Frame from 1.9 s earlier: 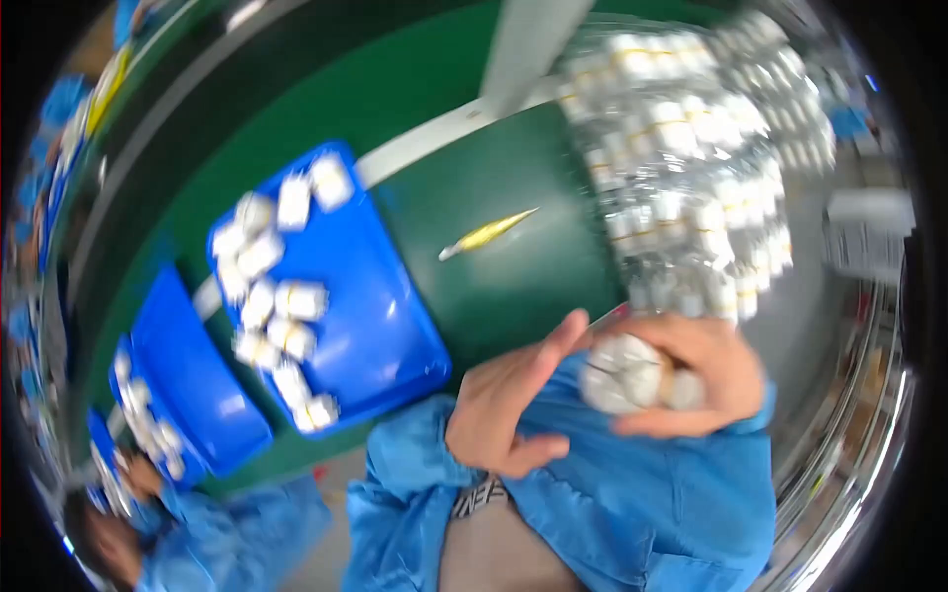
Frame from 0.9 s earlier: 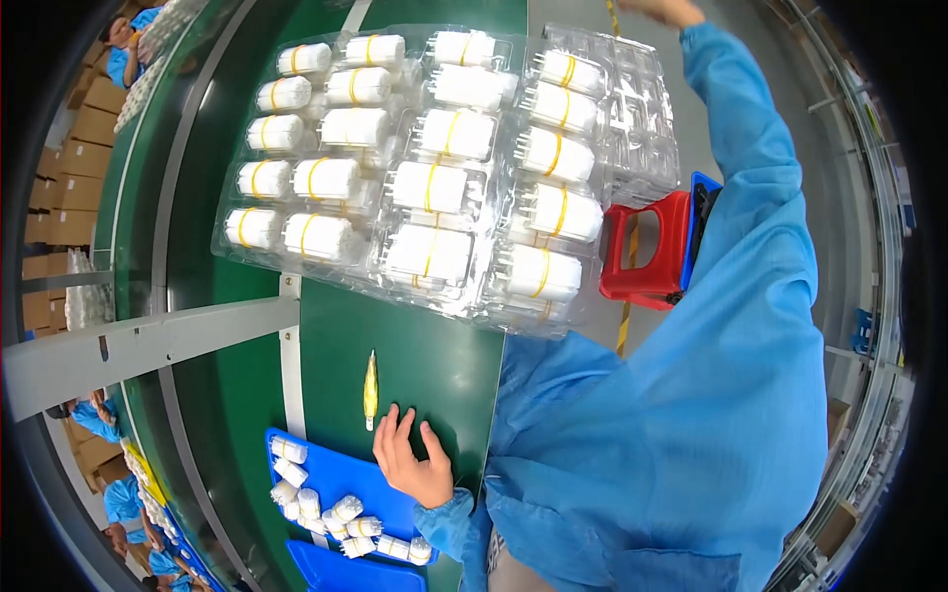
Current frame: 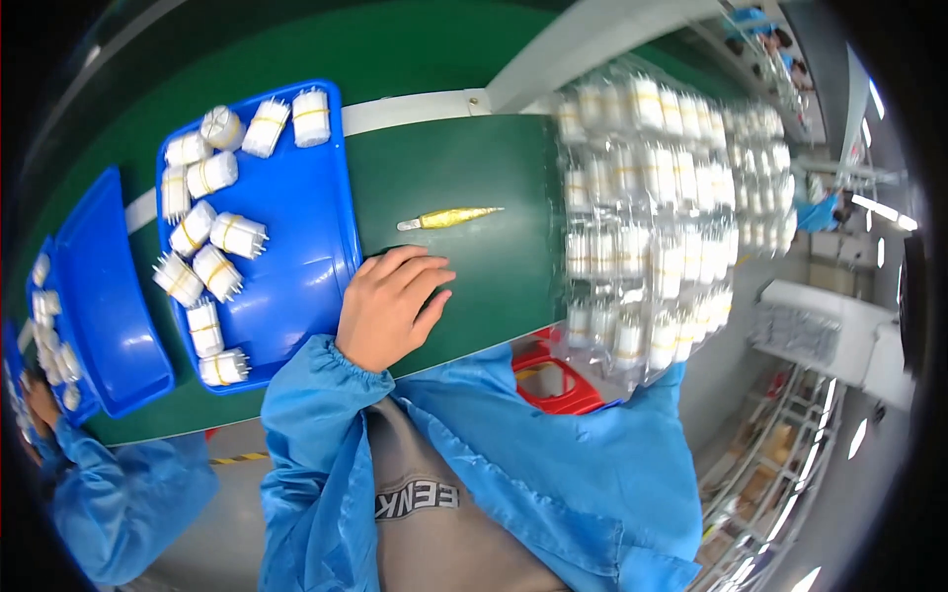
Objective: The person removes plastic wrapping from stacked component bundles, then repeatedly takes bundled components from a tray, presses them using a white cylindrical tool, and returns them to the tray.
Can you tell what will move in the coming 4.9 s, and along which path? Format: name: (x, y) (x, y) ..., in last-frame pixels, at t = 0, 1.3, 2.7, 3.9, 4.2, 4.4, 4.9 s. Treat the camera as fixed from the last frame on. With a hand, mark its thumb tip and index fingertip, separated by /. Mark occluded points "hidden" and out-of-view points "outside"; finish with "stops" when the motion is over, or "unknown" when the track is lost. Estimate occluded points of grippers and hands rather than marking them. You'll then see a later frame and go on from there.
white cylindrical applicator tool: hidden hidden (653, 378) (698, 508) (691, 512) stops
clear plastic blister tray: hidden (678, 354) (685, 357) (729, 452) (719, 450) stops
left hand: (445, 294)/(451, 275) (439, 290)/(451, 272) (637, 362)/(635, 356) (629, 344)/(626, 340) (631, 348)/(626, 345) (629, 347)/(625, 343) (624, 340)/(621, 334)
right hand: (659, 302)/(661, 296) (628, 335)/(637, 338) (647, 374)/(654, 371) (709, 491)/(711, 490) (702, 498)/(705, 498) (701, 498)/(704, 498) (698, 489)/(701, 489)

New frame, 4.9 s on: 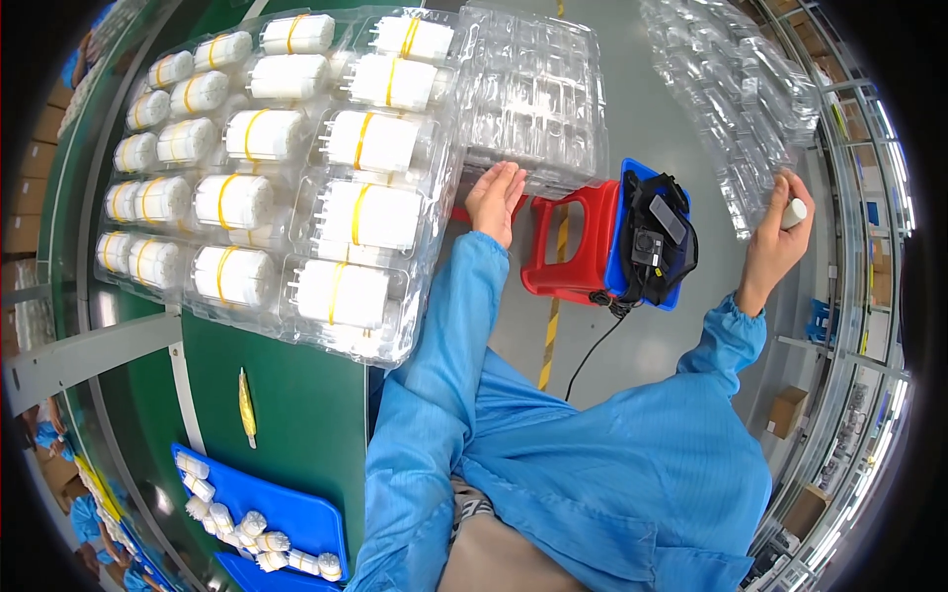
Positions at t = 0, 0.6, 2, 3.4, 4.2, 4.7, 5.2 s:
white cylindrical applicator tool: (792, 213) (688, 285) outside (444, 556) (243, 458) (271, 433) (255, 464)
clear plastic blister tray: (736, 107) (637, 199) (224, 148) (239, 179) stops
white banded component bundle: (193, 465) (193, 465) (193, 465) (193, 465) (228, 472) (304, 442) (309, 438)
left hand: (509, 167)/(504, 162) (584, 208)/(559, 182) (406, 353)/(235, 365) (263, 506)/(225, 509) (243, 483)/(216, 478) (311, 455)/(272, 447) (312, 456)/(277, 443)
right hand: (778, 180)/(782, 172) (665, 295)/(669, 281) outside (472, 540)/(395, 538) (231, 465)/(204, 424) (283, 458)/(264, 431) (226, 464)/(259, 446)

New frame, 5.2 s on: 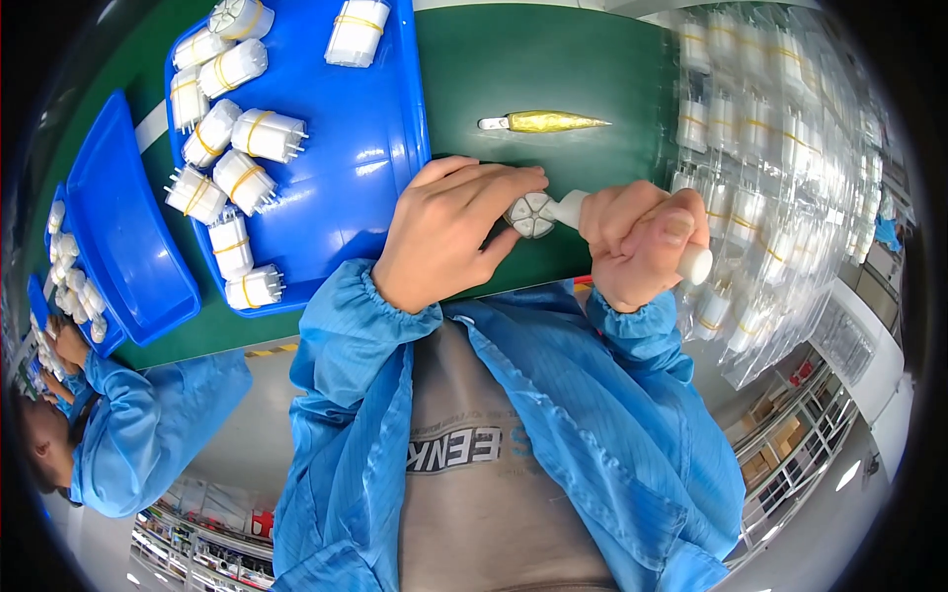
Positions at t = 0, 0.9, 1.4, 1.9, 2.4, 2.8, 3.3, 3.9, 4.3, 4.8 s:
white cylindrical applicator tool: (630, 237) (610, 248) (619, 244) (630, 250) (613, 242) (597, 241) (600, 232) (673, 353) (810, 307) (706, 313)
white banded component bundle: (530, 213) (524, 217) (518, 218) (512, 214) (508, 212) (504, 213) (503, 212) (601, 314) (808, 261) (808, 259)
white banded component bundle: (357, 31) (357, 31) (357, 31) (357, 31) (357, 31) (357, 31) (357, 31) (357, 31) (347, 29) (565, 221)
left hand: (510, 224)/(537, 182) (531, 234)/(541, 164) (503, 244)/(540, 175) (503, 241)/(530, 157) (499, 233)/(525, 151) (496, 228)/(525, 152) (494, 234)/(529, 156) (587, 406)/(621, 214) (392, 39)/(328, 13) (546, 248)/(573, 193)
right hand: (663, 216)/(643, 236) (615, 216)/(609, 239) (658, 225)/(618, 234) (669, 242)/(639, 251) (639, 224)/(613, 238) (601, 200)/(593, 234) (611, 196)/(602, 230) (574, 391)/(623, 259) (792, 273)/(816, 247) (755, 321)/(726, 326)

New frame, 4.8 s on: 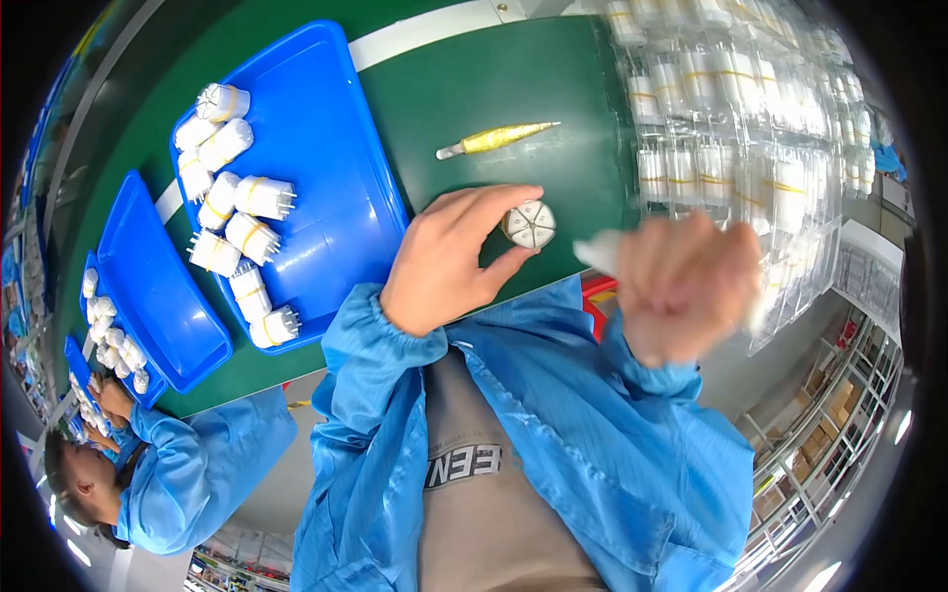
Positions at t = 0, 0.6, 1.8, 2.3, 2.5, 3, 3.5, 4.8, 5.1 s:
white cylindrical applicator tool: (667, 274) (606, 254) (590, 264) (593, 258) (578, 262) (583, 258) (630, 233) (613, 239) (586, 254)
white banded component bundle: (529, 223) (529, 232) (516, 242) (514, 243) (509, 242) (510, 245) (795, 199) stops
white banded component bundle: (264, 197) (264, 197) (264, 197) (264, 197) (264, 197) (264, 197) (264, 197) (517, 227) (516, 225)
left hand: (524, 254)/(533, 196) (522, 251)/(541, 195) (503, 264)/(540, 182) (506, 266)/(526, 192) (511, 257)/(516, 176) (495, 268)/(527, 186) (252, 233)/(267, 169) (507, 251)/(530, 190) (509, 243)/(522, 178)
right hand: (718, 267)/(697, 283) (613, 224)/(608, 261) (604, 254)/(599, 273) (604, 248)/(601, 265) (579, 254)/(578, 264) (591, 241)/(591, 270) (573, 261)/(585, 189) (617, 195)/(603, 239) (573, 209)/(567, 246)

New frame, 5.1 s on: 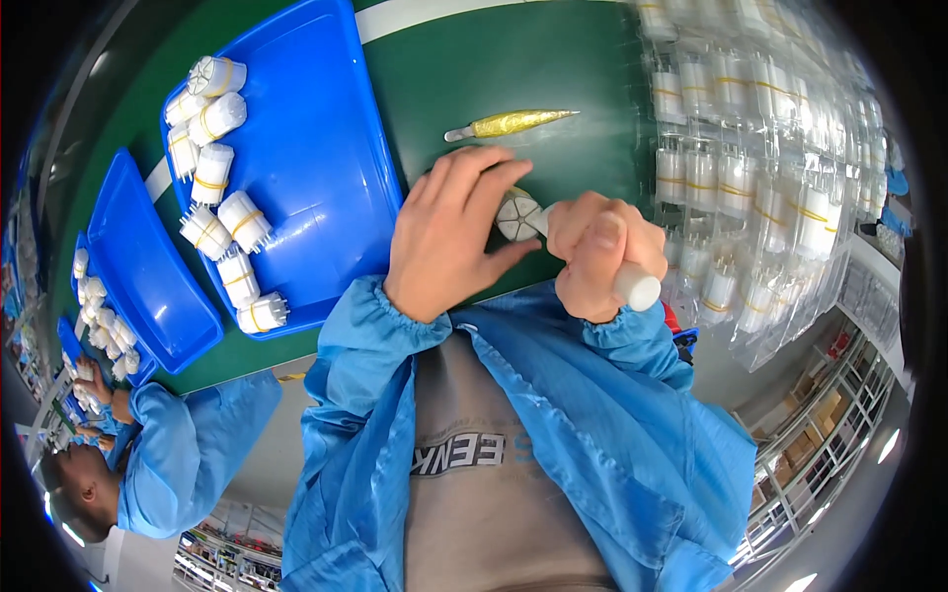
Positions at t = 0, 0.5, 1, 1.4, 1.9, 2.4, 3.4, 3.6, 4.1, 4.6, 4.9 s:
white cylindrical applicator tool: (592, 256) (600, 250) (595, 252) (593, 253) (591, 264) (562, 267) (866, 337) (843, 255) (623, 261) (610, 270) (586, 266)
white banded component bundle: (518, 216) (519, 218) (511, 228) (507, 227) (499, 233) (490, 231) (868, 302) (836, 210) hidden hidden hidden
white banded component bundle: (244, 221) (244, 221) (244, 221) (244, 221) (244, 221) (244, 221) (491, 257) (513, 238) (520, 235) (504, 245) (505, 241)
left hand: (510, 233)/(528, 167) (518, 230)/(543, 154) (506, 252)/(537, 157) (508, 259)/(525, 151) (484, 251)/(511, 151) (473, 258)/(506, 157) (507, 282)/(499, 217) (519, 255)/(528, 203) (508, 254)/(538, 200) (503, 269)/(511, 168) (506, 253)/(519, 151)
right hand: (583, 208)/(573, 244) (588, 208)/(583, 245) (598, 225)/(578, 255) (603, 232)/(582, 259) (611, 252)/(583, 273) (546, 247)/(556, 278) (852, 284)/(880, 294) (835, 236)/(857, 237) (639, 241)/(609, 264) (652, 252)/(609, 283) (593, 245)/(575, 268)

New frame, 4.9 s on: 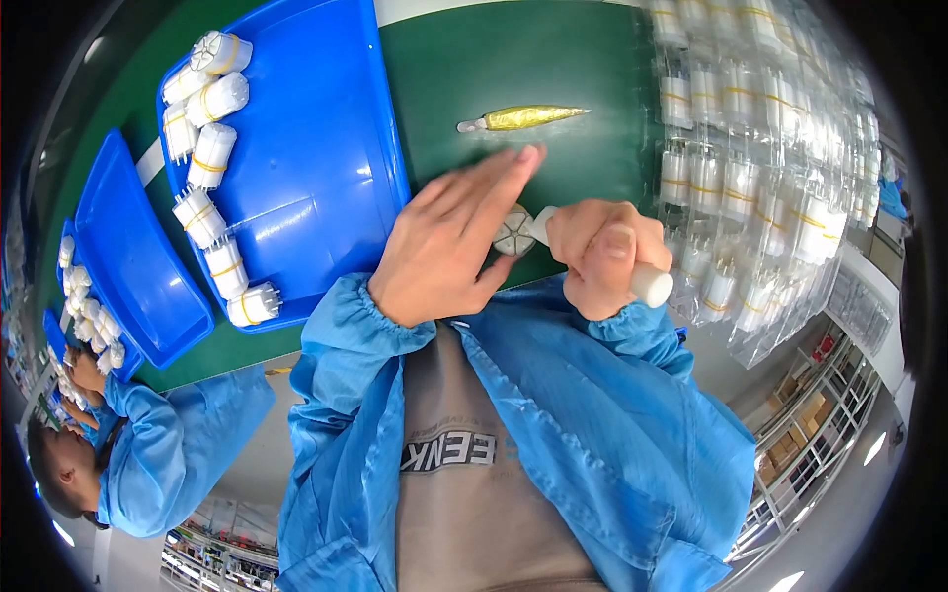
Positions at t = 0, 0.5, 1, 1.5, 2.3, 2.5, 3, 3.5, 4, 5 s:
white cylindrical applicator tool: (598, 255) (593, 248) (597, 232) (603, 232) (533, 233) (705, 405) (865, 297) (624, 243) (610, 240) (594, 247)
white banded component bundle: (512, 229) (507, 232) (503, 226) (506, 227) (504, 232) (672, 377) hidden hidden hidden hidden
white banded component bundle: (210, 155) (210, 155) (210, 155) (210, 155) (221, 145) (241, 175) (511, 211) (522, 224) (519, 225) (510, 230)
left hand: (509, 243)/(531, 140) (498, 252)/(518, 143) (496, 256)/(510, 143) (489, 249)/(518, 150) (236, 162)/(204, 128) (245, 198)/(226, 154) (506, 236)/(517, 184) (497, 235)/(536, 196) (494, 234)/(535, 154) (503, 248)/(532, 155)
right hand: (609, 234)/(585, 258) (594, 215)/(578, 251) (614, 203)/(593, 242) (623, 208)/(599, 240) (508, 261)/(498, 202) (623, 423)/(657, 320) (868, 265)/(873, 252) (643, 218)/(612, 251) (626, 225)/(599, 253) (606, 214)/(583, 249)

